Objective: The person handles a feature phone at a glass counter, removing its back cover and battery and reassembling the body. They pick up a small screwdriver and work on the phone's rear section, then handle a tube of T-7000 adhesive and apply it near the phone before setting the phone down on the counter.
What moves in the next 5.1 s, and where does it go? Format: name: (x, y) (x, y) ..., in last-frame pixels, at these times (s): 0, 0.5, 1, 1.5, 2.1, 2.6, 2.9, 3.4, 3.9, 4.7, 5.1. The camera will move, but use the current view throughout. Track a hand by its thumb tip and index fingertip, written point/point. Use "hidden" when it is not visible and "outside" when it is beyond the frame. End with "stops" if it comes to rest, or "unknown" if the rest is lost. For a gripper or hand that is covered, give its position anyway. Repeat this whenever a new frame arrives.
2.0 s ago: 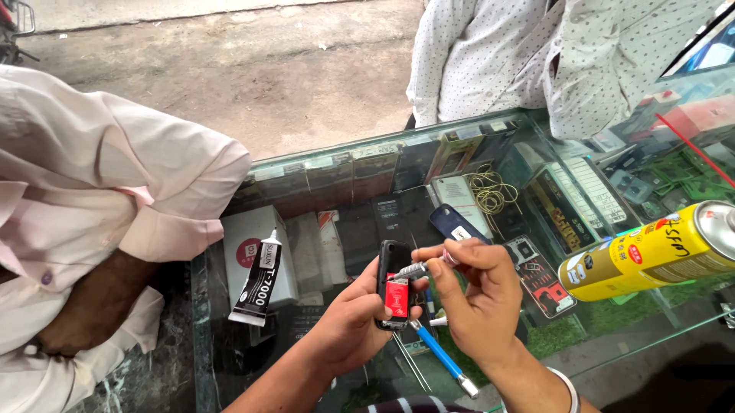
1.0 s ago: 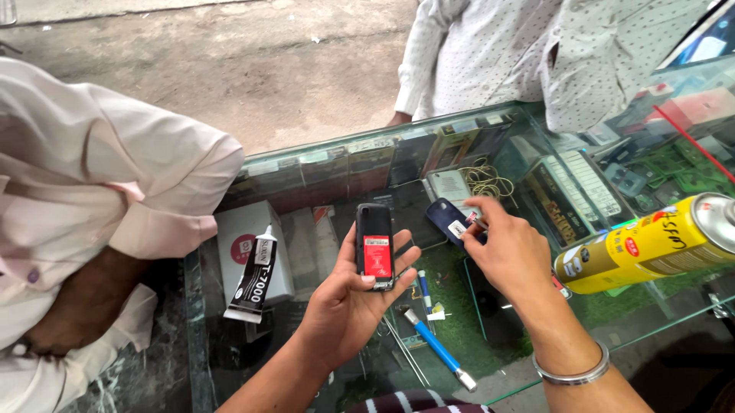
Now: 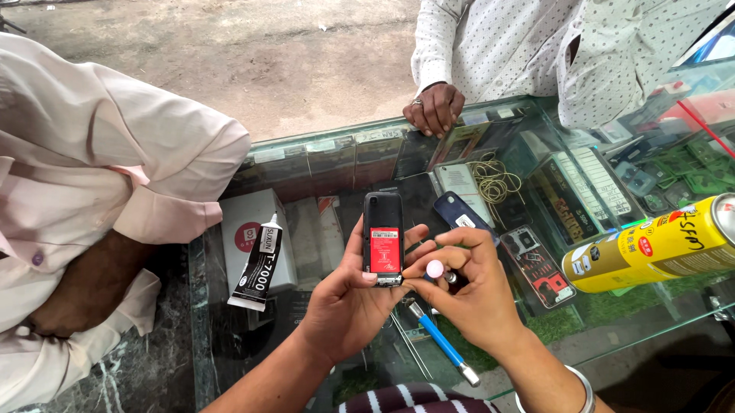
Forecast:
small silver screwdriver with pink cap: (442, 273) (465, 238) (458, 247) (452, 243) (434, 269) (450, 254) (471, 245) (438, 331) (431, 324) (445, 270) (437, 272)
left hand: (370, 275)/(382, 202) (371, 277)/(393, 212) (373, 281)/(390, 213) (373, 281)/(390, 215) (376, 283)/(391, 218) (376, 282)/(394, 216) (373, 275)/(383, 209) stops
right hand: (416, 283)/(442, 243) (453, 262)/(455, 202) (462, 255)/(501, 208) (459, 250)/(493, 202) (427, 281)/(458, 243) (434, 267)/(470, 230) (463, 255)/(505, 215) (440, 347)/(417, 307) (425, 337)/(414, 308) (416, 287)/(455, 265) (411, 284)/(452, 271)

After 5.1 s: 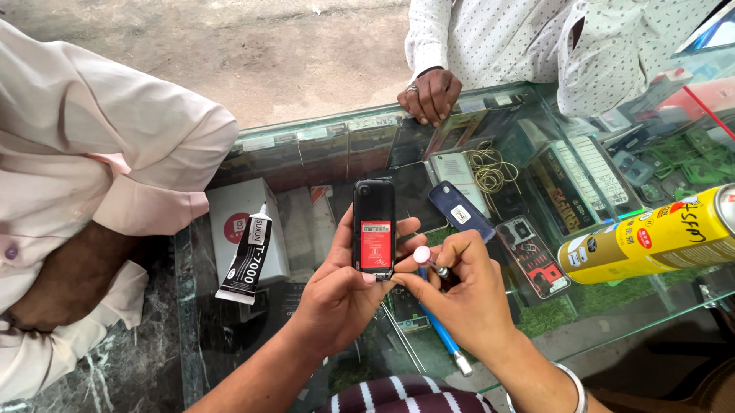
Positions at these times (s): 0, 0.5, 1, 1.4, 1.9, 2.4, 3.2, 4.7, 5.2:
black feature phone: (374, 228) (378, 233) (381, 235) (379, 235) (377, 233) (375, 235) (375, 234) (385, 227) (390, 234)
small silver screwdriver with pink cap: (432, 264) (474, 233) (447, 243) (414, 274) (421, 267) (418, 265) (478, 220) (412, 264) (442, 226)
left hand: (368, 280)/(372, 196) (365, 273)/(383, 204) (369, 282)/(387, 207) (367, 278)/(380, 205) (364, 277)/(377, 204) (362, 277)/(376, 207) (364, 274)/(377, 207) (369, 270)/(395, 204) (366, 262)/(398, 206)
right hand: (405, 275)/(447, 262) (476, 244)/(492, 186) (446, 254)/(486, 201) (419, 278)/(437, 259) (434, 272)/(454, 251) (430, 269)/(449, 250) (471, 233)/(463, 198) (390, 262)/(403, 247) (446, 235)/(478, 181)

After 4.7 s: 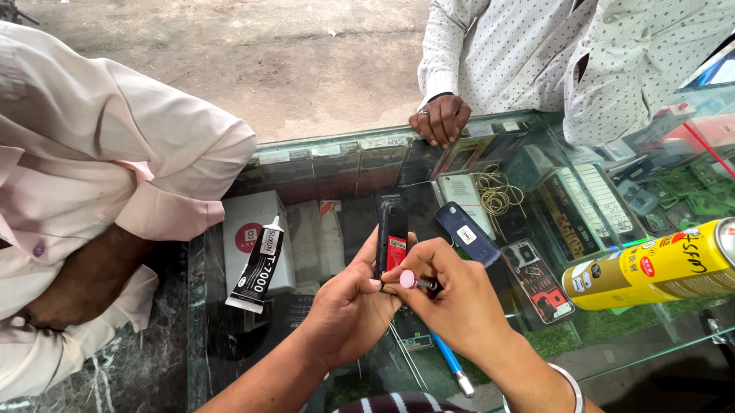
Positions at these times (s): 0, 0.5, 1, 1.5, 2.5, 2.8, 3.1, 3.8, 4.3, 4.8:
black feature phone: (393, 243) (397, 250) (397, 253) (396, 252) (389, 252) (390, 252) (385, 245) (373, 245) (389, 256) (386, 259)
dark blue phone back cover: (466, 234) (466, 234) (466, 234) (466, 234) (466, 234) (466, 234) (466, 234) (451, 220) (447, 231) (393, 259)
small silver screwdriver with pink cap: (418, 281) (448, 245) (436, 252) (405, 280) (409, 280) (409, 269) (479, 245) (419, 254) stops
left hand: (375, 285)/(403, 221) (373, 277)/(406, 224) (376, 281)/(410, 227) (366, 281)/(406, 232) (363, 279)/(398, 229) (366, 281)/(398, 231) (368, 266)/(382, 219) (352, 250)/(368, 218) (383, 271)/(381, 219) (385, 271)/(377, 228)
right hand: (396, 278)/(410, 264) (453, 255)/(485, 203) (439, 260)/(474, 215) (404, 296)/(421, 266) (417, 282)/(432, 263) (428, 271)/(440, 243) (498, 239)/(532, 203) (438, 245)/(453, 214) (441, 248)/(449, 217) (392, 297)/(395, 247)

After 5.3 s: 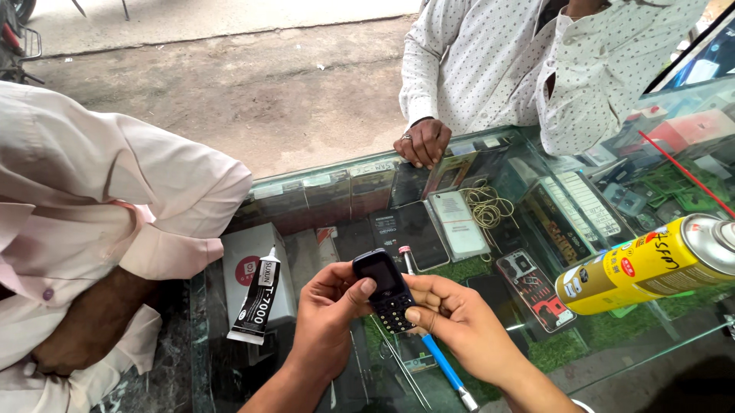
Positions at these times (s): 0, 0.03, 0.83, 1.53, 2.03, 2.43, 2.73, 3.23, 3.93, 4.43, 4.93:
black feature phone: (386, 290) (386, 290) (398, 287) (476, 298) (476, 305) (473, 304) (471, 298) (416, 303) (319, 290) (419, 213) (419, 213)
small silver screwdriver with pink cap: (409, 263) (409, 263) (409, 263) (409, 263) (409, 263) (409, 263) (409, 263) (409, 263) (409, 263) (416, 277) (412, 278)
black T-7000 adhesive tube: (257, 298) (257, 298) (257, 298) (257, 298) (257, 298) (257, 298) (257, 298) (257, 298) (257, 298) (267, 281) (247, 299)
small white adhesive cap: (441, 320) (441, 320) (441, 320) (441, 320) (441, 320) (441, 320) (441, 320) (441, 320) (441, 320) (448, 313) (454, 308)
left hand: (368, 282)/(369, 270) (368, 281)/(368, 269) (354, 256)/(369, 251) (320, 242)/(338, 250) (318, 247)/(329, 259) (317, 295)/(330, 296) (322, 293)/(335, 296) (333, 293)/(351, 301) (314, 331)/(338, 342) (307, 272)/(273, 235) (287, 294)/(260, 255)
right hand: (412, 314)/(397, 280) (411, 313)/(396, 280) (417, 299)/(404, 283) (462, 305)/(454, 285) (444, 299)/(438, 277) (442, 297)/(436, 274) (444, 294)/(440, 266) (407, 293)/(412, 247) (338, 273)/(346, 246) (428, 262)/(433, 243) (464, 298)/(463, 288)

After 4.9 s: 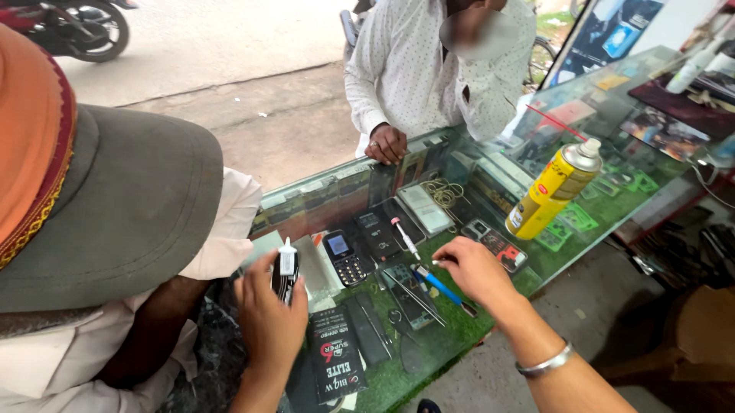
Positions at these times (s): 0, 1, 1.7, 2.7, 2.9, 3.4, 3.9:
black T-7000 adhesive tube: (285, 275) (360, 333) stops
small white adhesive cap: (438, 262) (398, 285) (392, 289) (389, 291) (389, 291) (383, 299) (390, 277)
left hand: (302, 285)/(276, 254) (361, 344)/(345, 314) (360, 346)/(346, 324) (360, 345)/(343, 325) (360, 345)/(344, 325) (357, 346)/(343, 326) (356, 344)/(334, 326)
right hand: (441, 263)/(438, 257) (393, 292)/(382, 282) (387, 299)/(376, 289) (385, 296)/(370, 297) (384, 298)/(371, 297) (371, 316)/(377, 313) (384, 286)/(370, 281)

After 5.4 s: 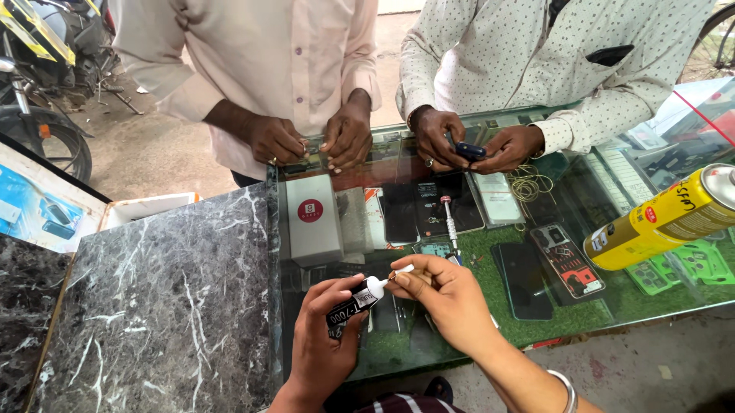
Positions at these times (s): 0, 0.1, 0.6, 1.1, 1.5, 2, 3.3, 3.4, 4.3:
small silver screwdriver with pink cap: (450, 223) (450, 223) (450, 223) (454, 204) (477, 270) (444, 282) (483, 284) (481, 273) (483, 284)
black T-7000 adhesive tube: (353, 304) (354, 304) (358, 302) (347, 305) (347, 302) (361, 299) (482, 324) (473, 306) (470, 294)
small white adhesive cap: (404, 270) (403, 268) (406, 269) (378, 257) (372, 254) (365, 249) (476, 266) (473, 251) (465, 252)
blue-handled pry tool: (475, 301) (475, 301) (475, 301) (475, 301) (473, 278) (451, 296) (500, 290) (491, 276) (463, 298)
metal tweezers: hidden hidden hidden (435, 286) (435, 286) (413, 272) hidden hidden (486, 278)
left hand: (365, 313)/(347, 292) (365, 314)/(349, 292) (368, 314)/(353, 293) (357, 314)/(337, 286) (357, 312)/(337, 281) (367, 318)/(346, 282) (426, 339)/(433, 331) (425, 337)/(432, 329) (406, 325)/(410, 319)
right hand: (404, 276)/(395, 267) (404, 275)/(396, 268) (400, 268)/(417, 285) (456, 214)/(457, 192) (463, 281)/(472, 264) (429, 299)/(434, 299) (465, 295)/(489, 289) (462, 284)/(483, 270) (512, 319)/(517, 314)

